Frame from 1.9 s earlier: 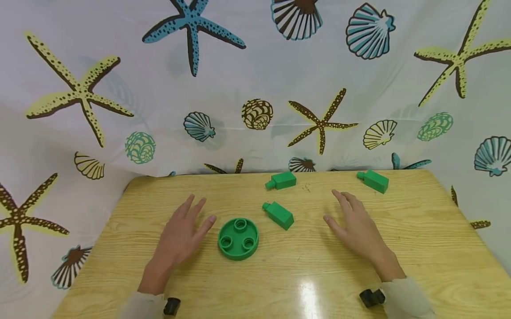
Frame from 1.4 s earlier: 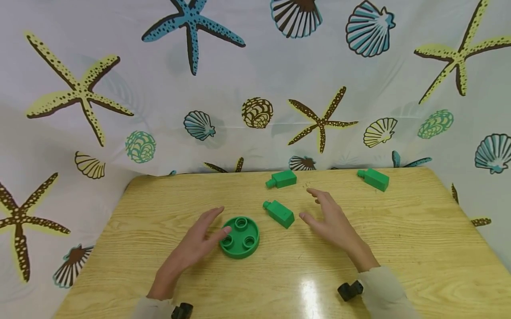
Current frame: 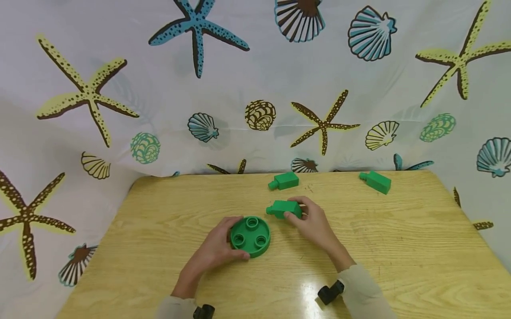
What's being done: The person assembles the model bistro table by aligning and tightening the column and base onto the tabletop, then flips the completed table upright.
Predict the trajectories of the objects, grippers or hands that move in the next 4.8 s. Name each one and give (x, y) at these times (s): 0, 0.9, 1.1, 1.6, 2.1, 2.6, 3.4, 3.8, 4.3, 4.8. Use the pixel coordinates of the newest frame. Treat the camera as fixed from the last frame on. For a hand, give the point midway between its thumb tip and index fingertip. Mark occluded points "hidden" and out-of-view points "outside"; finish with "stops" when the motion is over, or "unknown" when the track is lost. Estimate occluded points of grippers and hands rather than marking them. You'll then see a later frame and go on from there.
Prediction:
round green tabletop with three sockets: (250, 237) (265, 230) stops
green rectangular table leg: (285, 209) (292, 214) (291, 215) (288, 218) (283, 222) (280, 224) (278, 227) (277, 227) (273, 227) (273, 222)
left hand: (236, 227) (249, 220) stops
right hand: (271, 202) (277, 204) (276, 205) (274, 208) (268, 214) (268, 214) (270, 217) (268, 219) (263, 220) (261, 218)

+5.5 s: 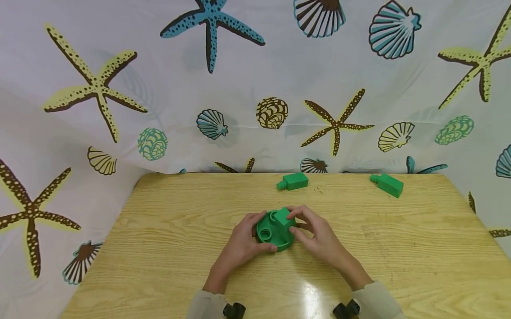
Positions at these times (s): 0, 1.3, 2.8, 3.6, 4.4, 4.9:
round green tabletop with three sockets: (275, 231) hidden (274, 232) (279, 227) (284, 232) (286, 231)
green rectangular table leg: (283, 223) (291, 230) (291, 231) (291, 233) (275, 235) (271, 228)
green rectangular table leg: (294, 182) (294, 182) (294, 182) (294, 182) (298, 184) (309, 190)
right hand: (272, 217) (278, 224) (276, 227) (283, 179) (285, 179) (298, 180)

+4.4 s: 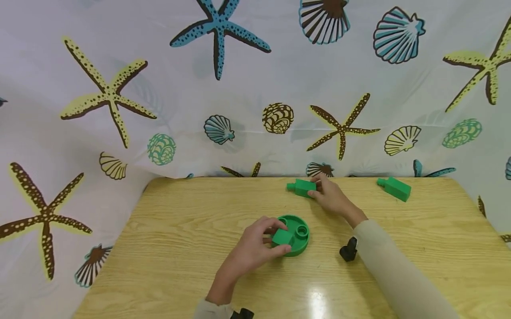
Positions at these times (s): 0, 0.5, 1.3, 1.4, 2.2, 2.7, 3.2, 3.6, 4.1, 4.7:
green rectangular table leg: (282, 238) (278, 232) (274, 227) stops
green rectangular table leg: (303, 188) (315, 193) (318, 216) (314, 221) (310, 227) (308, 230) (306, 231) (302, 231) (299, 230) (299, 226)
left hand: (272, 230) (266, 220) (263, 215) stops
right hand: (291, 183) (304, 184) (306, 206) (303, 209) (291, 220) (292, 218) (295, 221) (286, 222) (284, 219) (283, 215)

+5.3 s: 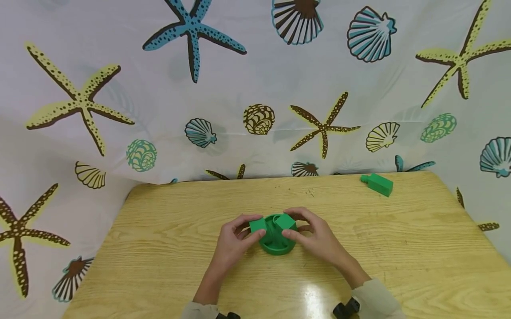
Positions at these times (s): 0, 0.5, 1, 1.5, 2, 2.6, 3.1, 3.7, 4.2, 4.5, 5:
green rectangular table leg: (260, 229) (260, 230) (260, 229) (261, 230) (260, 230) (260, 230) (255, 224) (263, 214) (269, 206) (271, 205) (274, 204)
green rectangular table leg: (285, 226) (290, 225) (292, 226) (293, 230) (291, 233) (291, 233) (290, 232) (281, 234) (273, 231) (268, 230) (268, 229)
green rectangular table leg: (378, 183) (378, 183) (378, 183) (378, 183) (378, 183) (378, 183) (378, 183) (379, 183) (378, 182) (376, 183) (368, 173)
left hand: (250, 217) (250, 218) (250, 218) (250, 218) (249, 219) (249, 218) (276, 222) (273, 225) (268, 227) (261, 225) (259, 222)
right hand: (268, 215) (272, 214) (277, 216) (281, 223) (273, 224) (272, 224) (318, 195) (354, 176) (356, 180) (352, 179) (348, 168)

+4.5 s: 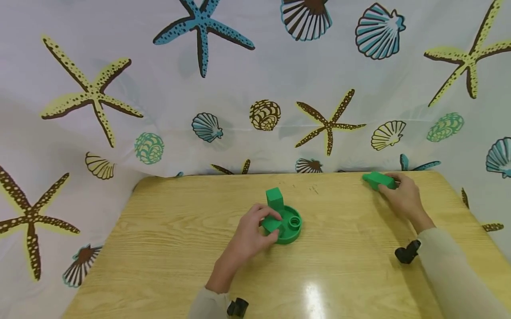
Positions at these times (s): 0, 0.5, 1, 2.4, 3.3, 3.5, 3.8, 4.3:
green rectangular table leg: (380, 181) (373, 171) (357, 187) (307, 211) (303, 215) stops
right hand: (356, 177) (352, 166) (339, 177) (295, 200) (289, 205) (288, 205) stops

